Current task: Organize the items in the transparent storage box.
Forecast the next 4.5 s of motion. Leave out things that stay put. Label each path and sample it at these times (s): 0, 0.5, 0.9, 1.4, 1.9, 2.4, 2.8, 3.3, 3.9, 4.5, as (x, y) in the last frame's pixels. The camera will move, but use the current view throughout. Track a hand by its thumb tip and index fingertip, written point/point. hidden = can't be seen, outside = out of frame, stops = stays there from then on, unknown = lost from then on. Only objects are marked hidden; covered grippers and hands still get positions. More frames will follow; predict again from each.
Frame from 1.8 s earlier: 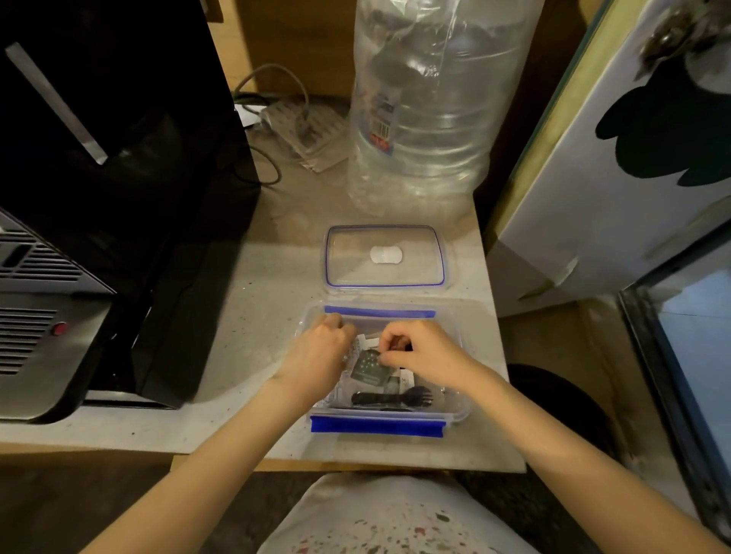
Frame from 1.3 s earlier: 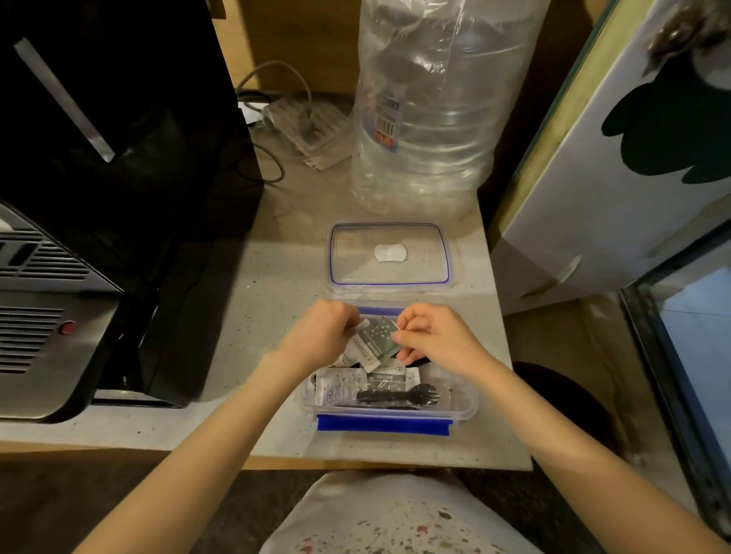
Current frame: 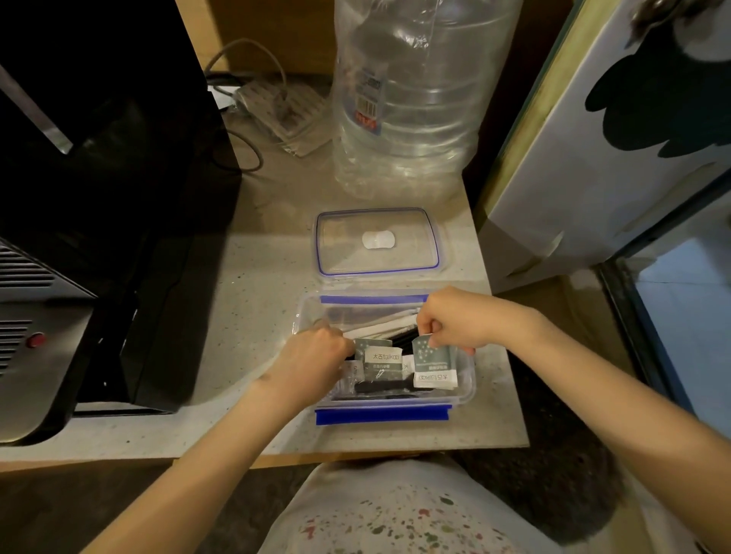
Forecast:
green and white sachet: (434, 363) (429, 372) (432, 380) (432, 380) hidden hidden hidden hidden hidden hidden
sachet with white printed back: (346, 375) (345, 334) (402, 350) (437, 360) (431, 367) (426, 372) (426, 372) (426, 372) hidden hidden
green and white sachet: (380, 360) (380, 360) (380, 360) (380, 360) (380, 360) (370, 356) (373, 355) (377, 328) (430, 366) (431, 380)
green and white sachet: hidden hidden hidden hidden hidden hidden hidden (381, 366) (384, 360) (411, 335)
left hand: (350, 362)/(358, 349) (342, 315)/(345, 317) (394, 343)/(392, 339) (382, 376)/(383, 364) (347, 370)/(356, 376) (359, 370)/(355, 381) (368, 374)/(358, 384) (361, 367)/(355, 379) (385, 353)/(381, 340) (400, 330)/(398, 328)
right hand: (430, 338)/(430, 347) (428, 346)/(424, 350) (418, 341)/(395, 315) (423, 344)/(419, 345) (424, 345)/(422, 344) (372, 354)/(376, 341) (368, 360)/(371, 326) (383, 317)/(381, 309) (422, 349)/(419, 341) (421, 335)/(423, 331)

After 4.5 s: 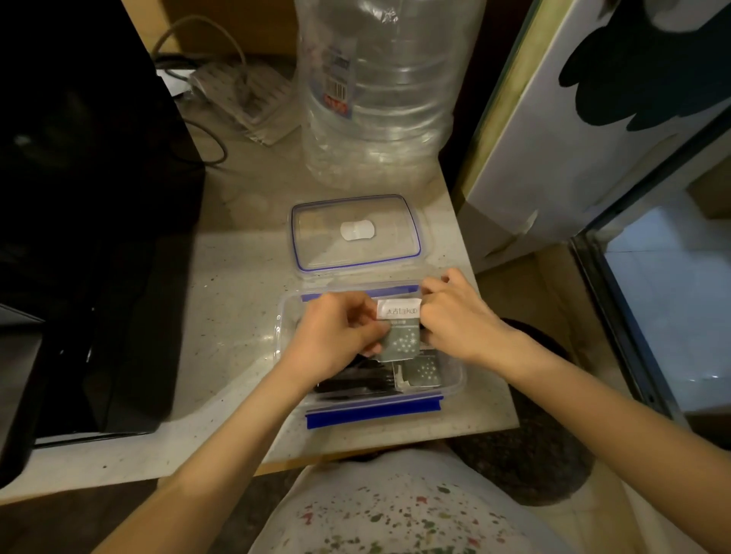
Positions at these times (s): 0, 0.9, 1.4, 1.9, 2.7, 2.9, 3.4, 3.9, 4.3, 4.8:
green and white sachet: (399, 329) (419, 373) (420, 377) (420, 377) (408, 362) (406, 355) (412, 351) stops
wrapped black plastic utensil: hidden (373, 366) (368, 371) (358, 370) (362, 369) (362, 369) (362, 370) (359, 372) (361, 363) (356, 336)
left hand: (387, 326)/(385, 323) (371, 380)/(370, 375) (355, 390)/(354, 395) (345, 358)/(343, 361) (342, 371)/(345, 378) (330, 367)/(335, 372) (336, 375)/(343, 378) (332, 374)/(343, 379) (333, 372)/(348, 374) (339, 373)/(349, 376)
right hand: (408, 327)/(409, 322) (390, 361)/(381, 352) (384, 389)/(378, 386) (365, 362)/(359, 362) (391, 366)/(378, 367) (395, 364)/(379, 352) (369, 358)/(373, 356) (365, 369)/(368, 356) (372, 367)/(371, 364) (382, 342)/(386, 340)

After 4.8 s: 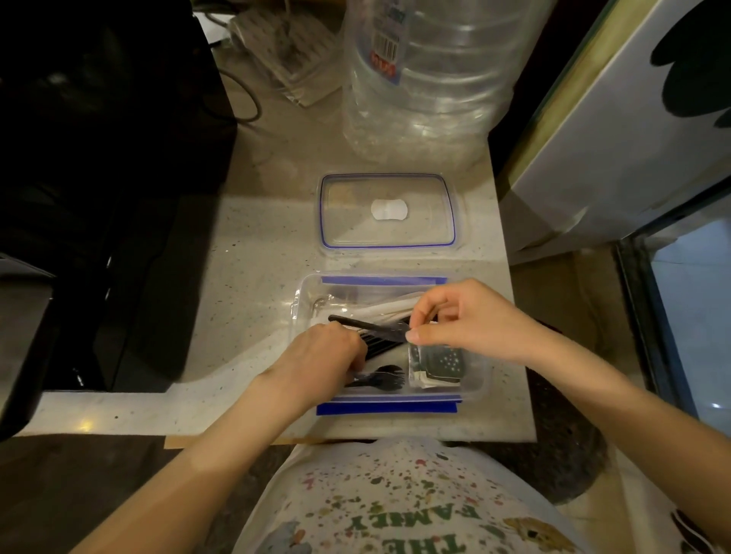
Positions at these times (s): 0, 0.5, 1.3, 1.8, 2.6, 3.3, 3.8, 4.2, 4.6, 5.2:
wrapped black plastic spork: (370, 379) (362, 362) (345, 326) (342, 313) (380, 367) (372, 373) stops
wrapped black plastic utensil: (377, 329) (360, 372) (358, 373) (356, 367) (370, 382) stops
bunch of black straws: (382, 345) (382, 345) (382, 345) (382, 345) (393, 332) (390, 334) (378, 347) stops
left hand: (353, 360)/(363, 363) (316, 359)/(319, 360) (342, 323)/(356, 312) (344, 307)/(349, 305) (374, 361)/(376, 356) (373, 368)/(376, 369) (350, 313)/(353, 311) (347, 326)/(349, 313) (349, 314)/(348, 313) (351, 310)/(351, 313)
right hand: (403, 336)/(408, 335) (396, 381)/(395, 383) (389, 377)/(386, 366) (379, 356)/(369, 355) (436, 318)/(423, 312) (431, 344)/(427, 329) (414, 308)/(400, 302) (402, 315)/(385, 303) (391, 315)/(389, 305) (396, 309)/(402, 309)

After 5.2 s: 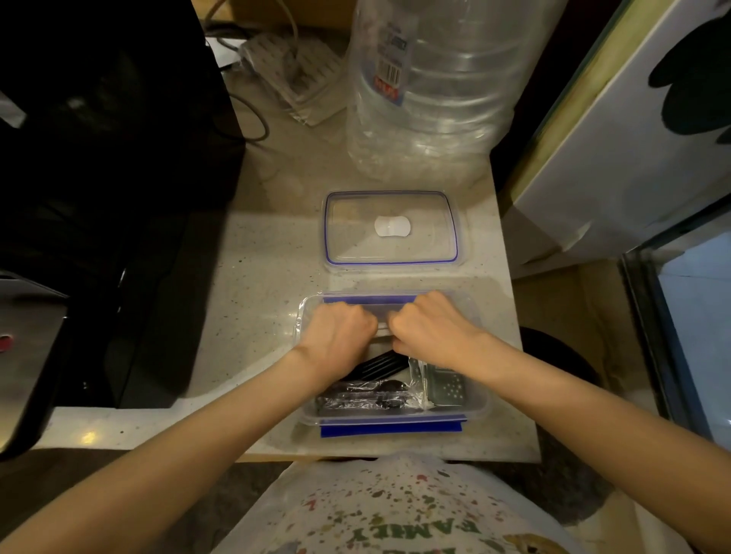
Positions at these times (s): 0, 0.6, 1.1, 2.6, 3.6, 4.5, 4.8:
bunch of black straws: (380, 367) (380, 367) (380, 367) (392, 346) (390, 350) (399, 346) (381, 351)
left hand: (354, 326)/(354, 329) (344, 320)/(354, 308) (346, 320)/(353, 317) (363, 344)/(371, 339) (374, 336)/(365, 340) (397, 348)/(387, 337) (419, 370)/(402, 374)
right hand: (398, 326)/(405, 326) (411, 321)/(403, 311) (418, 321)/(407, 319) (407, 346)/(401, 324) (450, 322)/(438, 326) (448, 330)/(433, 310) (453, 357)/(440, 356)

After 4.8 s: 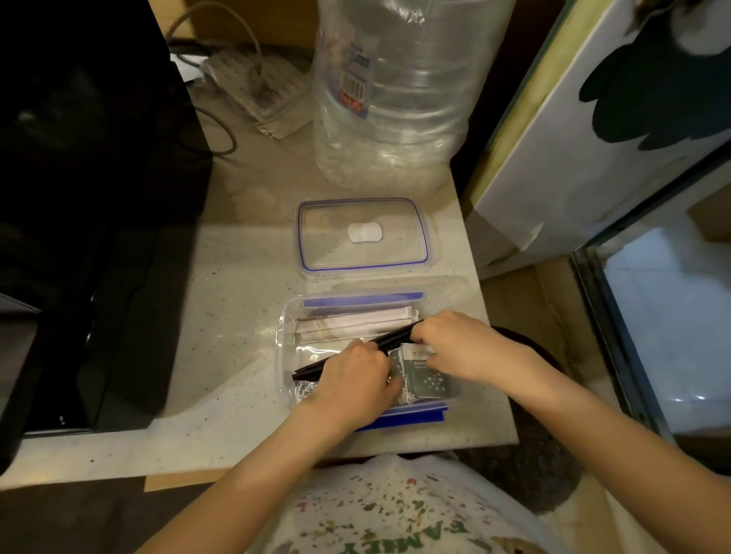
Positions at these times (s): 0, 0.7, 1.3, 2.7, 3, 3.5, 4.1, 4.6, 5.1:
bunch of black straws: (363, 351) (379, 345) (373, 344) (362, 358) stops
left hand: (400, 366)/(384, 372) (390, 390)/(382, 384) (369, 386)/(375, 371) (354, 363)/(353, 354) (347, 356)/(349, 352) (329, 322)/(334, 312) (352, 327)/(349, 332) (341, 245)/(345, 240) (296, 245)/(292, 240)
right hand: (431, 351)/(419, 352) (395, 349)/(408, 353) (392, 353)/(391, 342) (374, 324)/(370, 315) (390, 356)/(389, 346) (387, 349)/(383, 335) (374, 318)/(369, 314) (410, 243)/(401, 240) (435, 233)/(438, 247)

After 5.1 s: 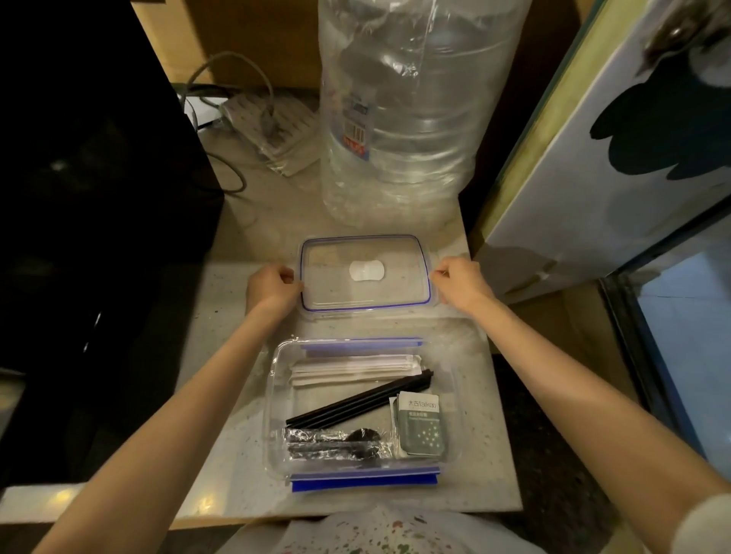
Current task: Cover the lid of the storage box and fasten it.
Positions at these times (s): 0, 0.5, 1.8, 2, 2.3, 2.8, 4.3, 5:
clear storage box with blue latches: (361, 411) (361, 411) (361, 411) (361, 411) (366, 410) (365, 390) stops
clear lid with blue seal: (367, 272) (367, 254) (370, 393) (364, 397) (365, 396) (366, 376) stops
left hand: (297, 283)/(294, 278) (284, 265)/(276, 255) (285, 405)/(266, 366) (276, 410)/(260, 374) (280, 402)/(264, 366) (285, 372)/(267, 339) (342, 460)/(347, 401) (342, 375)/(345, 348)
right hand: (439, 272)/(442, 286) (453, 262)/(449, 266) (443, 394)/(447, 348) (438, 392)/(443, 345) (441, 389)/(446, 344) (441, 362)/(439, 327) (390, 454)/(381, 402) (391, 388)/(388, 350)

